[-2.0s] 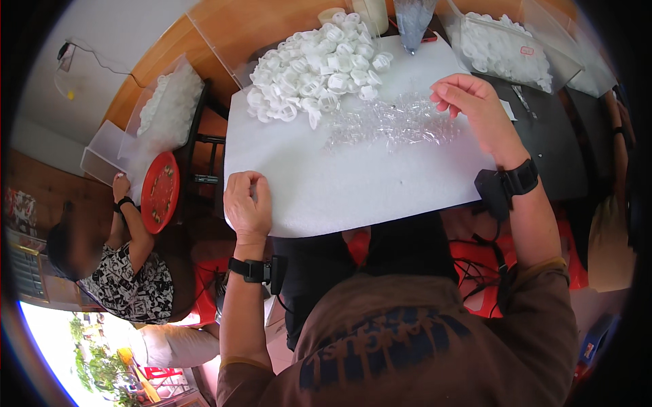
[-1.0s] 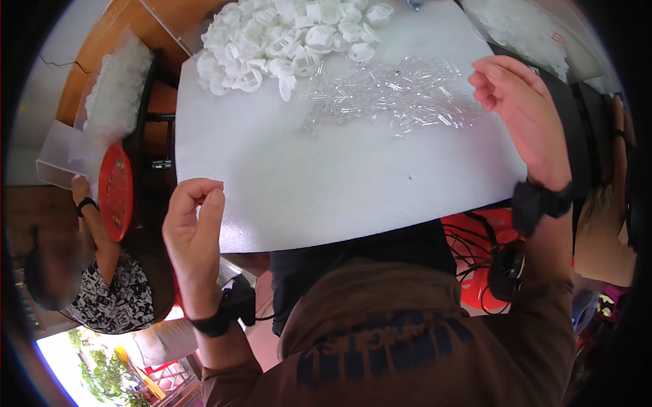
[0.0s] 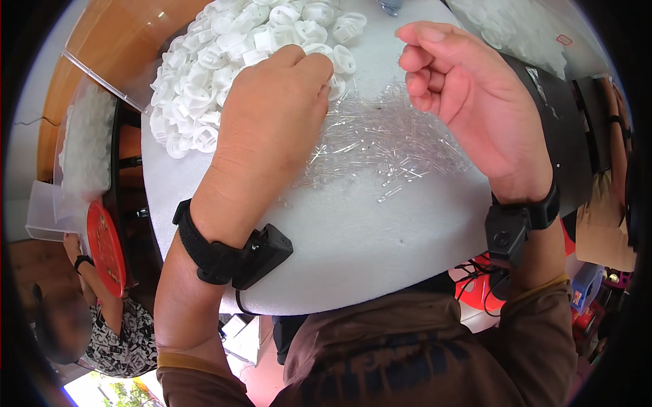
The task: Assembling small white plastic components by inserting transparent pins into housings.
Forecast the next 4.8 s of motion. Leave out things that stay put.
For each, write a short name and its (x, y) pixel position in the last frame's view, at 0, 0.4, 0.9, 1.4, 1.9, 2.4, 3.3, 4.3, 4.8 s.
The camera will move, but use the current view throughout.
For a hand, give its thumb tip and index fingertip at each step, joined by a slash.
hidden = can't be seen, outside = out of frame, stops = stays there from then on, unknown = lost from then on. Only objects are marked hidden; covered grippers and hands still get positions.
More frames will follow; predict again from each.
white plastic housing: hidden hidden (367, 88) (368, 83) (359, 137) (377, 146) (384, 141) stops
transparent two-legged pin: hidden hidden hidden (286, 204) (279, 180) (263, 117) (324, 157) (347, 156) (326, 147)
left hand: (322, 92)/(323, 81) (320, 90)/(314, 75) (289, 137)/(286, 112) (269, 218)/(275, 202) (284, 235)/(284, 232) (233, 142)/(241, 99) (295, 158)/(296, 136) (319, 149)/(326, 137) (303, 151)/(309, 132)
right hand: (439, 32)/(397, 34) (424, 45)/(381, 47) (375, 76)/(359, 60) (361, 95)/(342, 86) (388, 114)/(338, 101) (422, 135)/(343, 101) (436, 139)/(356, 93) (408, 128)/(344, 104) (410, 86)/(344, 123)

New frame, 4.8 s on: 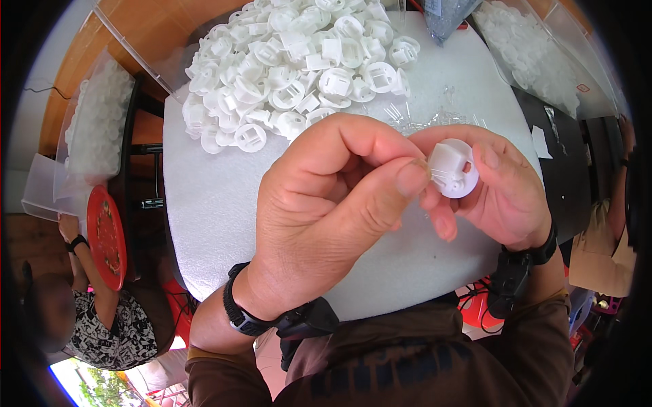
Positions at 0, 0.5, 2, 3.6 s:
white plastic housing: (452, 168) (454, 173) (453, 163) (449, 155)
left hand: (421, 174)/(411, 155) (430, 188)/(415, 162) (411, 196)/(406, 181) (408, 196)/(419, 188)
right hand: (489, 131)/(409, 145) (490, 137)/(411, 153) (488, 147)/(421, 130) (482, 131)/(424, 140)

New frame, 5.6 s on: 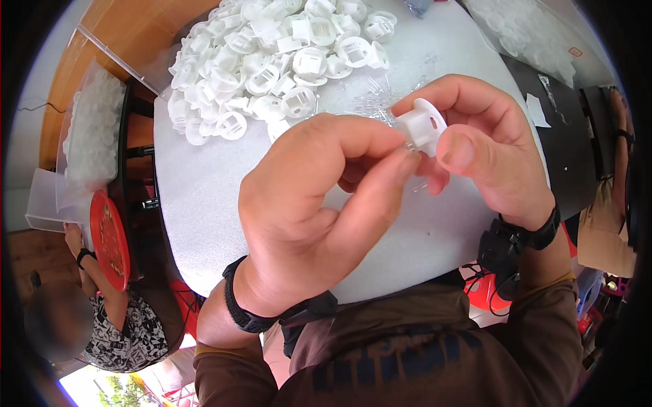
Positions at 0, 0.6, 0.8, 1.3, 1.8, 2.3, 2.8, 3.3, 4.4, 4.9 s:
white plastic housing: (422, 127) (415, 130) (417, 122) (415, 132) (410, 141) (410, 137) (412, 121) (403, 131) (417, 119) hidden
transparent two-legged pin: (411, 147) (401, 149) (397, 137) hidden hidden hidden hidden (401, 153) (411, 145) hidden
left hand: (393, 160)/(387, 140) (394, 162)/(388, 147) (388, 151)/(384, 136) (389, 159)/(394, 137) (388, 162)/(396, 140) (396, 157)/(392, 132) (386, 162)/(386, 146) (394, 177)/(386, 170) (392, 165)/(390, 161) (371, 167)/(371, 167)
right hand: (452, 135)/(400, 109) (438, 160)/(394, 115) (434, 172)/(395, 98) (415, 186)/(407, 91) (411, 187)/(402, 103) (412, 183)/(405, 100) (419, 167)/(398, 87) (438, 141)/(391, 169) (446, 147)/(415, 132) unknown

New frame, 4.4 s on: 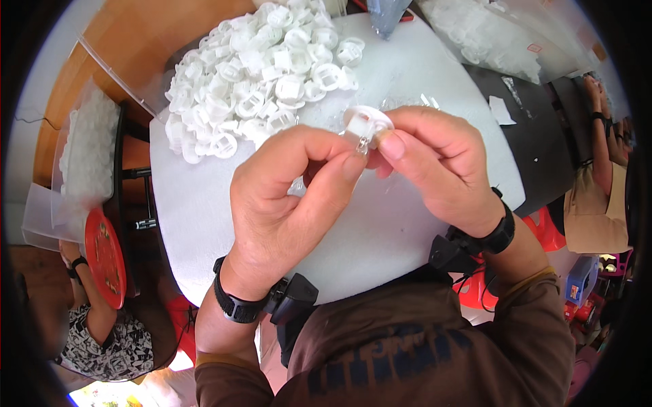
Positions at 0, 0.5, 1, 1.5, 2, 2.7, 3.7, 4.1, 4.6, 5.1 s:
white plastic housing: (262, 139) (262, 139) (262, 139) (267, 153) (336, 122) (351, 117) (372, 91) (380, 81) (372, 80) (364, 109)
transparent two-legged pin: hidden hidden hidden hidden hidden hidden hidden hidden (370, 169) (338, 132)
left hand: (350, 164)/(348, 160) (333, 167)/(333, 167) (243, 143)/(239, 142) (253, 151)/(251, 141) (316, 150)/(319, 130) (338, 155)/(333, 132) (345, 198)/(355, 185) (367, 206)/(372, 198) (348, 181)/(352, 166) (307, 156)/(303, 127)
right hand: (391, 142)/(369, 137) outside (365, 102)/(361, 95) (376, 112)/(367, 106) (367, 124)/(332, 116) (376, 124)/(339, 93) (411, 40)/(368, 24) (422, 54)/(381, 41) (397, 69)/(361, 48) (395, 99)/(361, 77)

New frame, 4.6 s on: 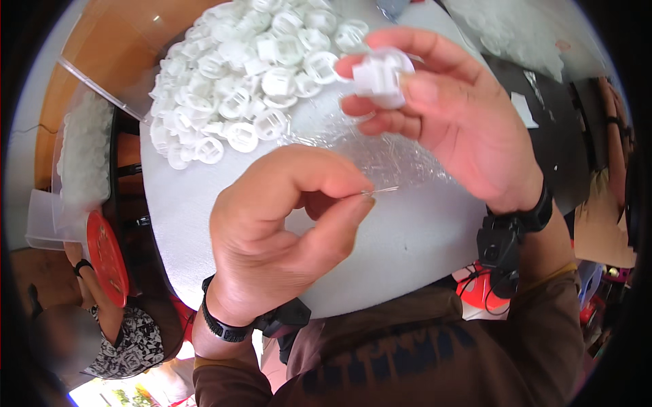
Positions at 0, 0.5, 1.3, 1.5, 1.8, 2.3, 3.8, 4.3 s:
white plastic housing: (383, 77) (375, 121) (377, 149) (376, 149) (371, 140) (369, 141) (369, 141) (370, 157)
transparent two-legged pin: (377, 191) (335, 159) (352, 161) (355, 159) (351, 158) (346, 156) (346, 155) (345, 160)
left hand: (350, 203)/(354, 189) (297, 184)/(287, 154) (326, 183)/(320, 159) (326, 181)/(320, 158) unknown
right hand: (419, 67)/(369, 31) (416, 115)/(368, 73) (421, 164)/(383, 103) (417, 166)/(381, 104) (409, 158)/(383, 98) (411, 160)/(380, 102) (395, 188)/(364, 112) (392, 207)/(357, 133)

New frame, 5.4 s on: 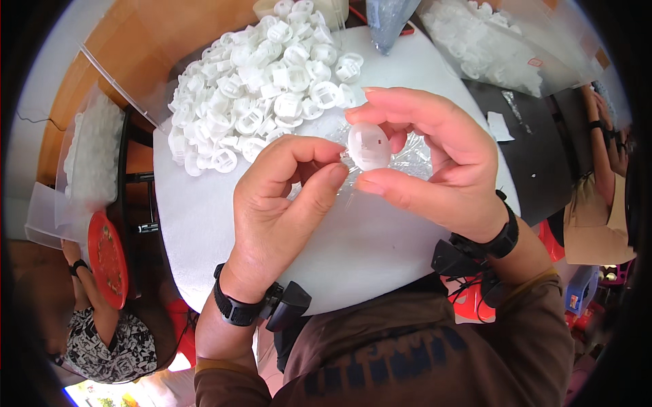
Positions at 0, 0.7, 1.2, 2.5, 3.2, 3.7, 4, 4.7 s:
white plastic housing: (349, 67) (349, 67) (350, 71) hidden (398, 113) (378, 114) (378, 127) (371, 149)
transparent two-legged pin: hidden hidden hidden hidden (376, 190) (369, 190) (368, 173) (363, 155)
left hand: (338, 174)/(335, 158) (323, 171)/(320, 166) (320, 174)/(317, 169) (338, 214)/(361, 199) (357, 192)/(357, 192) (353, 190)/(354, 173) (346, 179)/(346, 164) (344, 163)/(347, 142)
right hand: (376, 185)/(372, 96) (433, 22)/outside (354, 81)/(347, 58) (416, 75)/(388, 74) (425, 97)/(395, 97) (393, 113)/(361, 92) (399, 128)/(362, 102) (394, 151)/(353, 124)

